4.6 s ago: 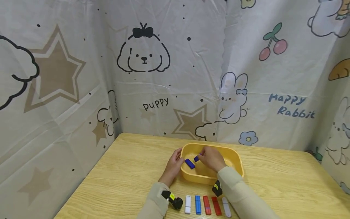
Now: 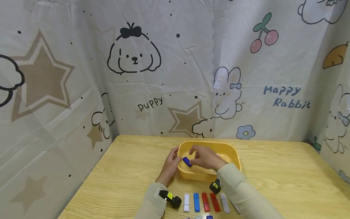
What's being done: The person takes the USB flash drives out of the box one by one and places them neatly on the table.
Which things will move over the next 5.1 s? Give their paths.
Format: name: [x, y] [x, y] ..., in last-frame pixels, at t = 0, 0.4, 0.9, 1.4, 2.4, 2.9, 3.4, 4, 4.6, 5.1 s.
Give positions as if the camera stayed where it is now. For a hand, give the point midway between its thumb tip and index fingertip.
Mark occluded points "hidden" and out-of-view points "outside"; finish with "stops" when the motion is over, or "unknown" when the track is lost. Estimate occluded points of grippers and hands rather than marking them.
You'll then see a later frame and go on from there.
dark blue USB flash drive: [187, 162] [187, 162] [187, 161] [187, 161] [189, 158] [201, 162] [214, 185] outside stops
right hand: [185, 157] [184, 156] [183, 157] [185, 163] [188, 161] [200, 165] [213, 187] [222, 218] unknown

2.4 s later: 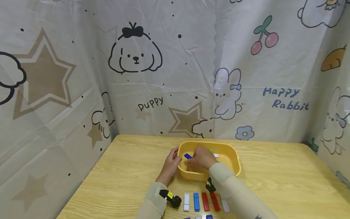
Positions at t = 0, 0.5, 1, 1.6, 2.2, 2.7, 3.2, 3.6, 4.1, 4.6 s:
dark blue USB flash drive: [189, 158] [200, 162] [214, 185] [223, 218] outside outside outside [222, 218] stops
right hand: [188, 160] [200, 165] [213, 186] [221, 217] unknown

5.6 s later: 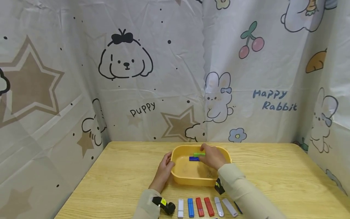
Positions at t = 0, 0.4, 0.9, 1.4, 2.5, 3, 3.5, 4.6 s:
green USB flash drive: [200, 155] [200, 155] [199, 157] [199, 157] [200, 158] [201, 156] [207, 173] outside
right hand: [196, 153] [196, 155] [198, 156] [199, 157] [200, 159] [199, 157] [206, 173] outside

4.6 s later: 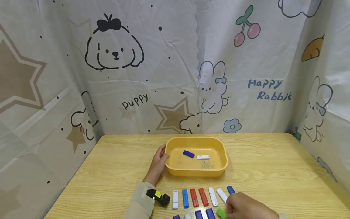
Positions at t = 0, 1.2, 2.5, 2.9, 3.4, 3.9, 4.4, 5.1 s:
right hand: [221, 211] [217, 212] [216, 213] [218, 210] [217, 189] [202, 161] [198, 154] [199, 155]

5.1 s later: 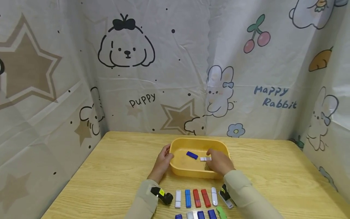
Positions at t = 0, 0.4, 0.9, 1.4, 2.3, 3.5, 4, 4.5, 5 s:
white USB flash drive: [206, 159] [205, 159] [205, 160] [205, 159] [205, 156] [239, 201] [239, 210] [235, 210] [234, 212]
right hand: [202, 157] [203, 159] [204, 164] [203, 162] [204, 157] [237, 199] [238, 206] [235, 208] [232, 214]

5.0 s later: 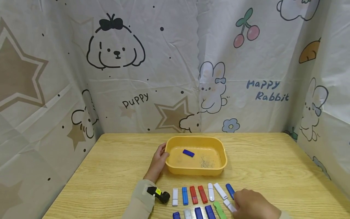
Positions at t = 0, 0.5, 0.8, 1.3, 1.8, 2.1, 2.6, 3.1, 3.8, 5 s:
right hand: [229, 208] [229, 210] [229, 210] [229, 209] [226, 192] [213, 171] [192, 154] [188, 152] [189, 153] [190, 155]

